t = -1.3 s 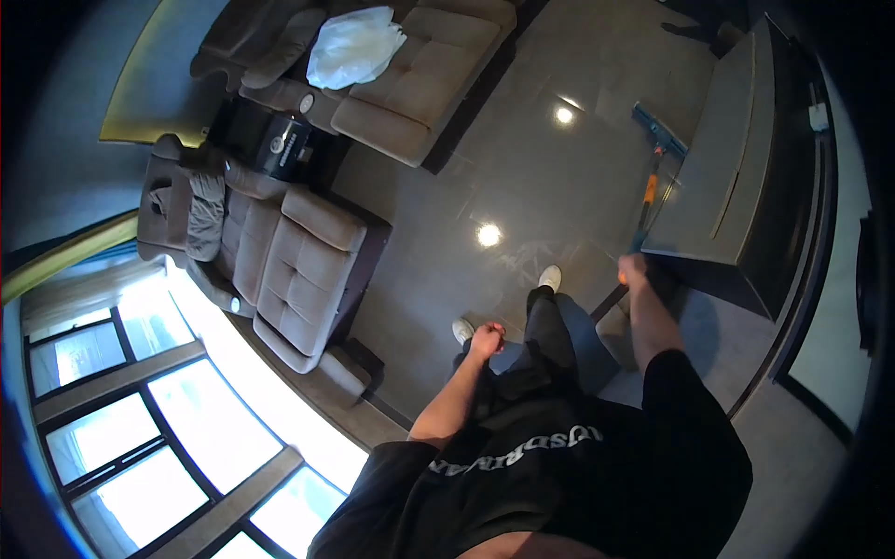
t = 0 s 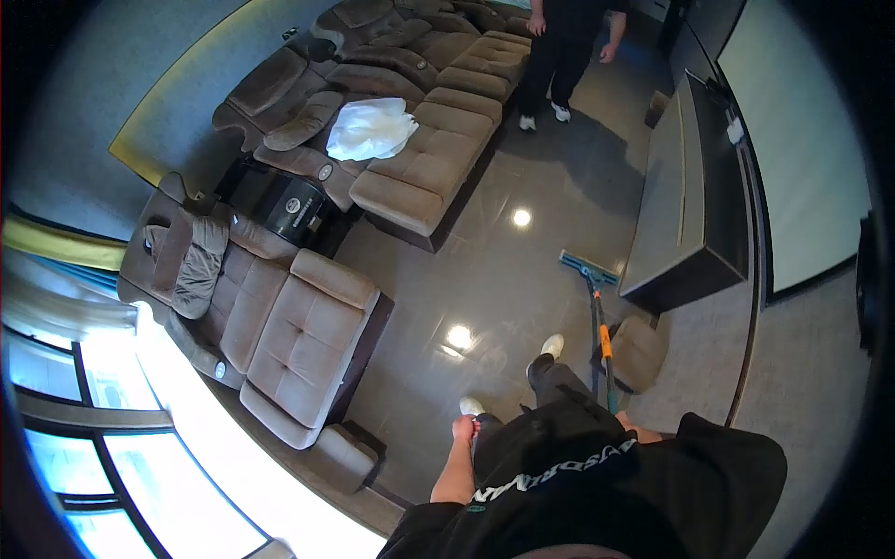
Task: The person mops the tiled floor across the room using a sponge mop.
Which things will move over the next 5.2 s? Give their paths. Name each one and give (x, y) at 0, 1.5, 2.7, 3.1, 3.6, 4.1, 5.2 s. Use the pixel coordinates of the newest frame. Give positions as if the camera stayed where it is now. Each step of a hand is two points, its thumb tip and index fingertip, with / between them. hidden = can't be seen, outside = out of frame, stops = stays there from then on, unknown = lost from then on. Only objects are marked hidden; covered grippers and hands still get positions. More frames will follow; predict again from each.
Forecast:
teal and orange sponge mop: (604, 338) (596, 265) (618, 143) (615, 153) (606, 229) (583, 315) (603, 117)
left hand: (472, 416)/(475, 418) (434, 395)/(439, 396) (501, 291)/(502, 293) (519, 263)/(518, 265) (474, 332)/(478, 334) (426, 378)/(429, 380) (523, 286)/(523, 289)
right hand: (603, 419)/(614, 419) (586, 346)/(586, 350) (628, 185)/(631, 187) (616, 197)/(618, 199) (610, 307)/(614, 304) (589, 418)/(592, 421) (598, 146)/(598, 145)

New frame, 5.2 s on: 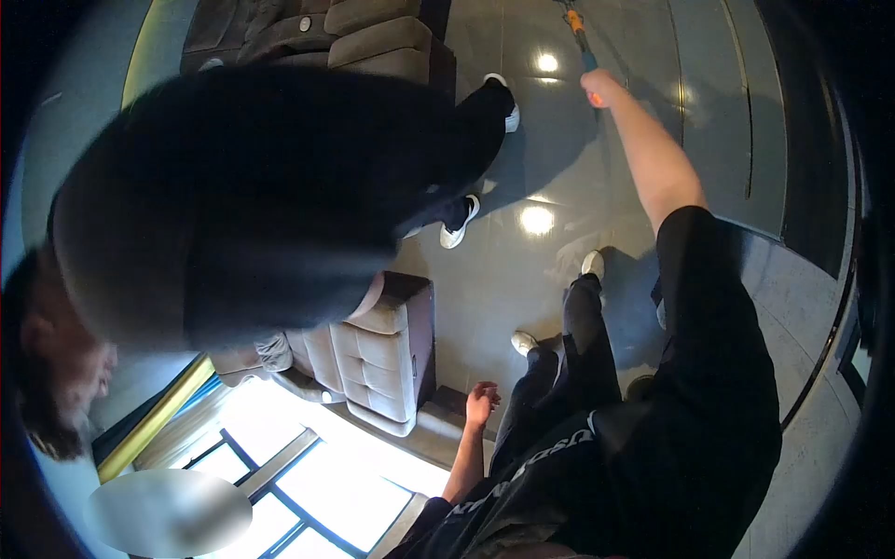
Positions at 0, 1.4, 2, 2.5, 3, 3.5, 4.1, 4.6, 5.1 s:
teal and orange sponge mop: (575, 22) (603, 356) (680, 164) outside (677, 37) (678, 76) outside hidden outside
left hand: (491, 390)/(495, 388) (466, 370)/(470, 371) (448, 329)/(453, 329) (526, 270)/(529, 271) (518, 253)/(520, 256) (498, 80)/(500, 86) (474, 61)/(477, 67) outside (512, 49)/(517, 56)
right hand: (585, 83)/(585, 83) (591, 458)/(593, 462) (641, 266)/(646, 276) (685, 48)/(694, 49) (684, 145)/(687, 151) (703, 227)/(711, 235) (700, 78)/(702, 86) outside (668, 3)/(671, 5)

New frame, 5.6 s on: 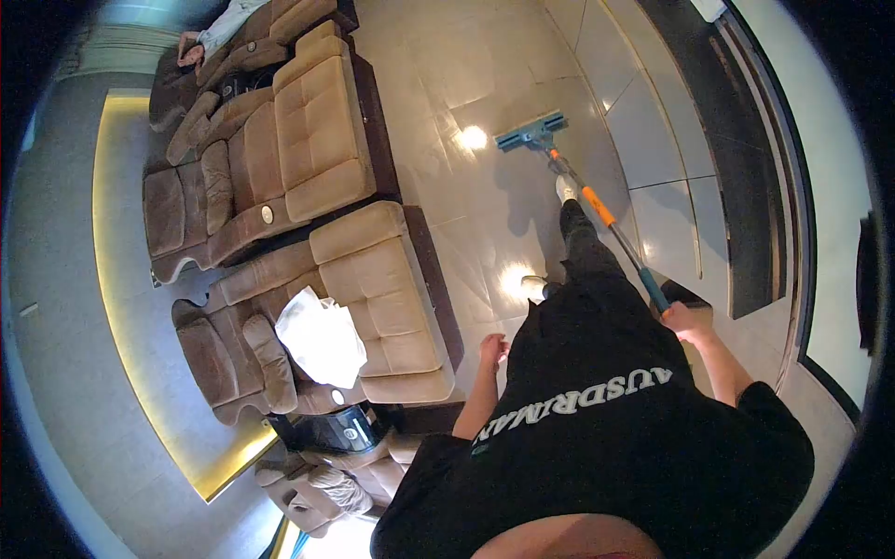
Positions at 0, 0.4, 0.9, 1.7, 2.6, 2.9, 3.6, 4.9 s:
teal and orange sponge mop: (597, 205) (572, 158) (481, 5) (566, 152) (460, 52) (441, 39) (561, 182) (443, 124)
left hand: (500, 335)/(503, 334) (501, 355)/(504, 354) (506, 290)/(510, 289) (508, 313)/(509, 313) (474, 310)/(476, 311) (527, 299)/(530, 299) (502, 324)/(505, 323) (553, 365)/(552, 363)
right hand: (658, 322)/(662, 326) (633, 273)/(637, 280) (524, 53)/(530, 50) (644, 253)/(649, 255) (512, 99)/(518, 98) (484, 88)/(488, 86) (660, 273)/(667, 276) (513, 183)/(517, 180)

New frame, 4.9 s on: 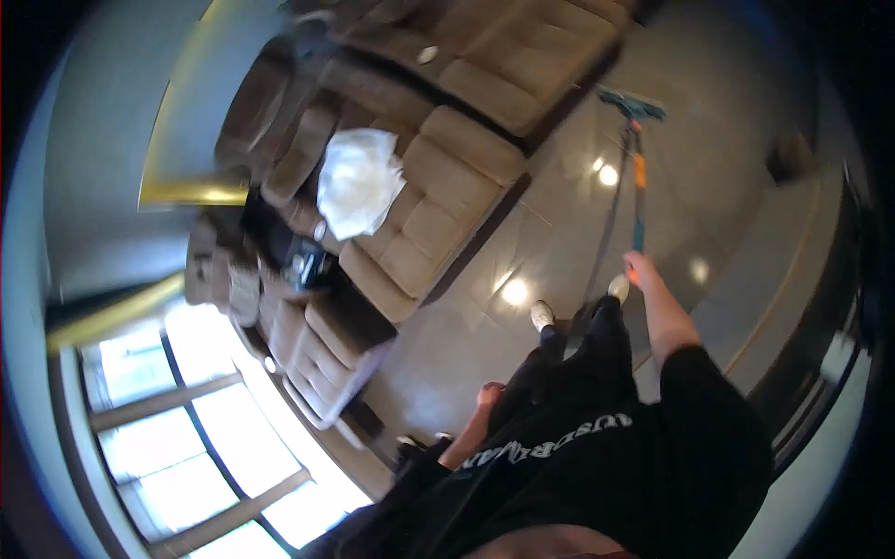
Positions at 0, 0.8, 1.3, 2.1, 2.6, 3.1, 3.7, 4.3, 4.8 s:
teal and orange sponge mop: (639, 169) (630, 262) (606, 249) (605, 308) (627, 292) (607, 251) (631, 108) (670, 112) (692, 198)
left hand: (506, 389)/(506, 386) (507, 422)/(514, 422) (508, 401)/(513, 401) (504, 358)/(504, 358) (483, 337)/(487, 338) (476, 340)/(478, 341) (494, 387)/(497, 388) (541, 352)/(543, 354) (550, 279)/(550, 282)
right hand: (627, 256)/(632, 258) (623, 312)/(628, 315) (610, 313)/(616, 315) (611, 414)/(613, 421) (626, 393)/(632, 401) (589, 335)/(591, 341) (630, 140)/(635, 139) (670, 182)/(671, 187) (695, 301)/(699, 310)

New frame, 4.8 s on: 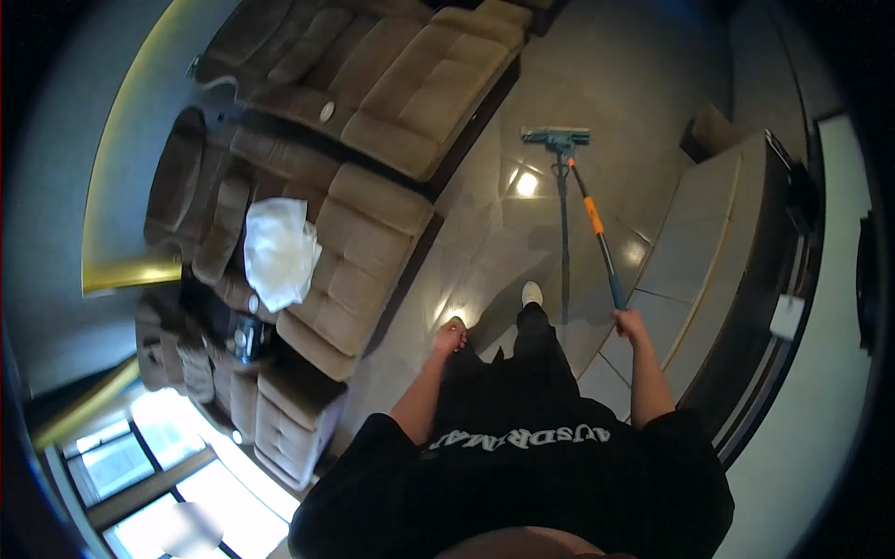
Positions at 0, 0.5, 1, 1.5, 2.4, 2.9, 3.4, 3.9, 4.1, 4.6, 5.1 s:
teal and orange sponge mop: (593, 215) (542, 352) (527, 347) (621, 164) (637, 152) (615, 127) (666, 83) (647, 12) (658, 37) (635, 60) outside
left hand: (464, 328)/(465, 330) (399, 362)/(400, 366) (407, 338)/(408, 340) (413, 297)/(414, 300) (463, 260)/(463, 266) outside (537, 85)/(535, 90) outside outside outside outside
right hand: (613, 313)/(619, 320) (516, 435)/(515, 437) (501, 427)/(496, 432) (597, 222)/(601, 227) (643, 243)/(645, 248) (617, 178)/(619, 182) (636, 68)/(638, 72) outside (657, 34)/(655, 36) (630, 82)/(629, 85) outside

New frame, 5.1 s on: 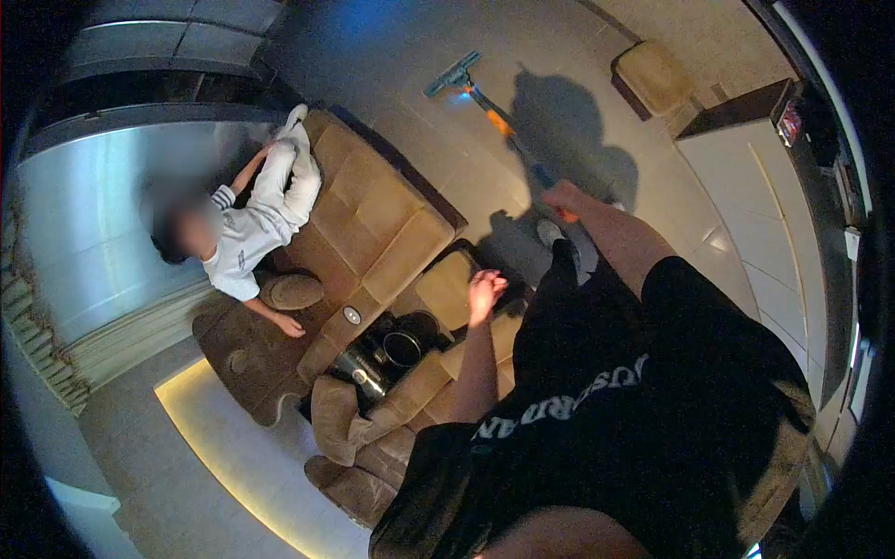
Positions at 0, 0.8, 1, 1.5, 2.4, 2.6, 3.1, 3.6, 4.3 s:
teal and orange sponge mop: (499, 123) (571, 208) (574, 209) (548, 170) (437, 93) (447, 104) (489, 115) (497, 97) (363, 6)
left hand: (493, 274)/(497, 273) (617, 280)/(616, 283) (618, 288)/(617, 290) (582, 249)/(582, 253) (481, 176)/(477, 178) (495, 197)/(487, 198) (549, 204)/(543, 207) (562, 182)/(558, 184) (385, 50)/(387, 51)
right hand: (544, 198)/(550, 204) (696, 310)/(692, 315) (715, 360)/(717, 366) (678, 315)/(676, 319) (636, 207)/(636, 212) (649, 219)/(649, 224) (681, 219)/(678, 225) (720, 258)/(717, 264) (598, 64)/(595, 68)

